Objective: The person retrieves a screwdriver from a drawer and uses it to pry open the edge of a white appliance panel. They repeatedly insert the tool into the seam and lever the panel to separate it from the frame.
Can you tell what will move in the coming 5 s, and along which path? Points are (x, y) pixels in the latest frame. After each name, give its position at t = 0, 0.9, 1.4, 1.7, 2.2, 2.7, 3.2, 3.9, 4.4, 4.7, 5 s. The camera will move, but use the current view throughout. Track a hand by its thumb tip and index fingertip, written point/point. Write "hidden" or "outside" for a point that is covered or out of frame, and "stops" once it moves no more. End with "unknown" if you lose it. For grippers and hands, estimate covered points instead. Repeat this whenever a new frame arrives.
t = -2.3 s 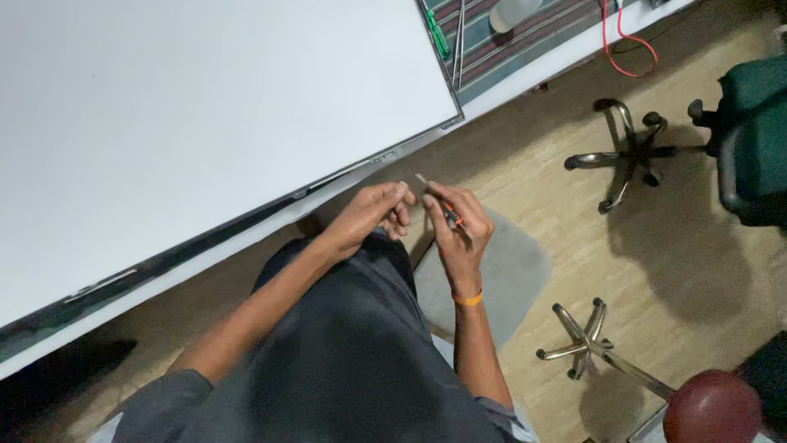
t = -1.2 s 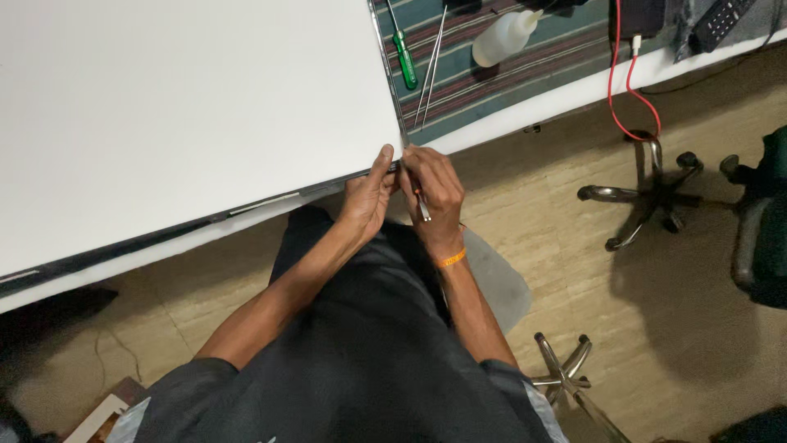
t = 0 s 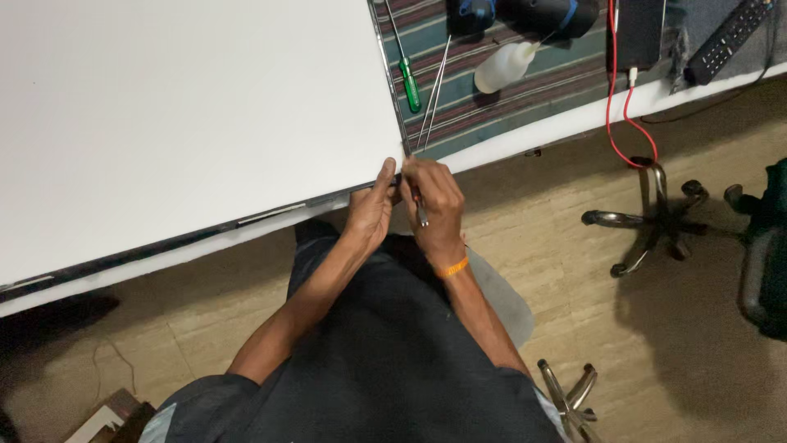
orange-handled screwdriver: (417, 201) (415, 205) (412, 196) (409, 198) (403, 201) (402, 158) (400, 141) (405, 141) (409, 159) (408, 150) (407, 144)
left hand: (390, 163)/(390, 152) (392, 179)/(390, 168) (388, 179)/(390, 168) (387, 181)/(389, 173) (383, 193)/(384, 179) (388, 194)/(392, 180) (385, 185)/(391, 176) (390, 183)/(396, 178) stops
right hand: (398, 170)/(402, 158) (397, 170)/(403, 160) (390, 162)/(394, 154) (387, 166)/(391, 157) (385, 168)/(388, 163) (388, 146)/(390, 136) (387, 128)/(390, 118) (389, 128)/(393, 122) (389, 131)/(392, 123) (389, 129)/(394, 124) (391, 135)/(397, 136)

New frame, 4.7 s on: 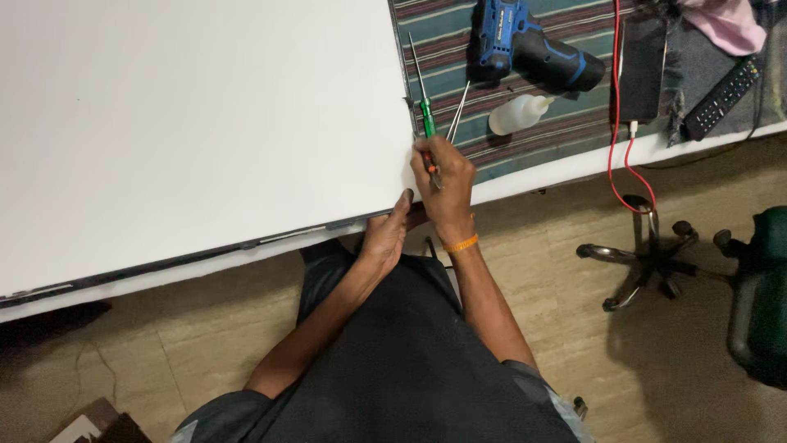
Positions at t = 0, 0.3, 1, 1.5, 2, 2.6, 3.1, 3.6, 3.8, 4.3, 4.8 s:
orange-handled screwdriver: (430, 166) (429, 159) (428, 173) (425, 151) (427, 166) (430, 177) (468, 203) (435, 234) (430, 238) (426, 214) (428, 207)
left hand: (408, 194)/(410, 181) (406, 197)/(410, 187) (403, 197)/(406, 189) (405, 195)/(413, 186) (405, 196)/(411, 186) (404, 195)/(410, 183) (406, 195)/(414, 193) (400, 199)/(406, 200) (404, 196)/(410, 201) (399, 202)/(403, 197) (399, 203)/(403, 193)
right hand: (413, 144)/(419, 140) (413, 149)/(420, 151) (411, 148)/(415, 139) (410, 148)/(415, 144) (413, 161)/(419, 158) (415, 174)/(420, 167) (453, 182)/(449, 176) (420, 216)/(422, 202) (410, 222)/(419, 206) (410, 201)/(415, 193) (413, 191)/(419, 187)

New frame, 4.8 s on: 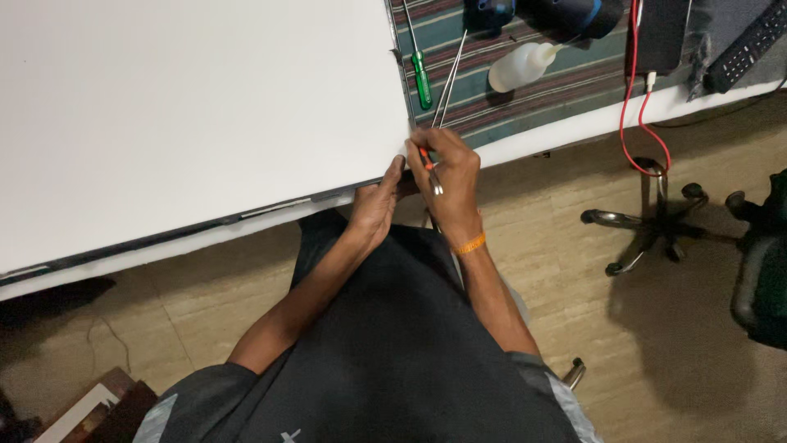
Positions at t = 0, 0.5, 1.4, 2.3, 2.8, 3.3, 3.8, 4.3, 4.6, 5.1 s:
orange-handled screwdriver: (427, 162) (425, 152) (426, 131) (425, 109) (424, 103) (424, 101) (431, 96) (437, 101) (438, 90) (440, 99)
left hand: (397, 160)/(402, 149) (398, 162)/(405, 153) (399, 156)/(399, 141) (403, 161)/(398, 148) (408, 155)/(406, 157) (409, 152)/(411, 153) (414, 165)/(412, 150) (426, 166)/(432, 157) stops
right hand: (411, 146)/(417, 141) (411, 141)/(417, 142) (404, 116)/(420, 125) (406, 83)/(413, 90) (404, 73)/(410, 79) (407, 69)/(414, 78) (411, 69)/(422, 81) (417, 69)/(427, 77) (417, 63)/(423, 70) (419, 69)/(427, 74)

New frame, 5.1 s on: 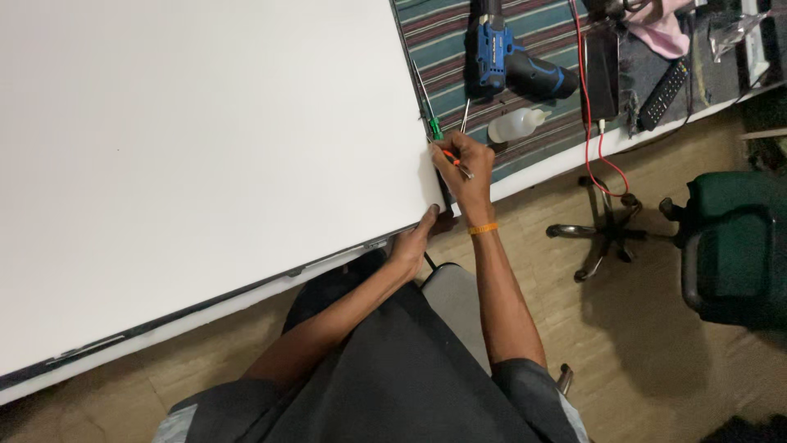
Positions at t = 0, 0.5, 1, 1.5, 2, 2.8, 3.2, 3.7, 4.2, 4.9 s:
orange-handled screwdriver: (453, 160) (448, 154) (446, 161) (464, 159) (441, 136) (434, 151) (418, 142) (416, 142) (433, 148) (461, 157)
left hand: (433, 211)/(432, 200) (428, 210)/(428, 218) (421, 219)/(413, 214) (439, 259)/(441, 266) (414, 119)/(410, 106) (394, 99)/(384, 111) (428, 82)/(432, 58) (403, 114)/(426, 100) (413, 125)/(423, 112) (442, 132)/(432, 141)
right hand: (431, 138)/(436, 141) (425, 133)/(435, 143) (424, 136)/(432, 144) (444, 137)/(445, 136) (440, 142)/(435, 111) (442, 133)/(438, 117) (420, 151)/(434, 133) (415, 150)/(429, 137) (420, 146)/(433, 134) (467, 162)/(465, 152)

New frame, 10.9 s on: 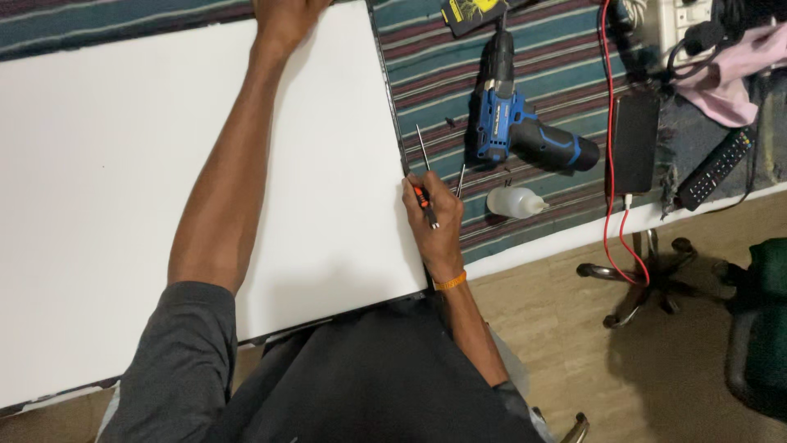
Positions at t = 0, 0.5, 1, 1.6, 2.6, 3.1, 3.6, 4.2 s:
orange-handled screwdriver: (422, 201) (420, 188) (417, 166) (419, 174) (421, 166) (415, 121) (421, 196) (419, 206)
left hand: outside/(317, 9) outside/(319, 7) outside/(326, 3) (344, 3)/(333, 22) outside/(327, 29) outside/(325, 31) (345, 0)/(336, 17) outside/(332, 12)
right hand: (403, 169)/(413, 178) (400, 163)/(405, 168) (399, 150)/(405, 153) (401, 146)/(404, 153) (400, 131)/(405, 145) (395, 108)/(401, 123) (404, 181)/(409, 171) (404, 180)/(409, 178)

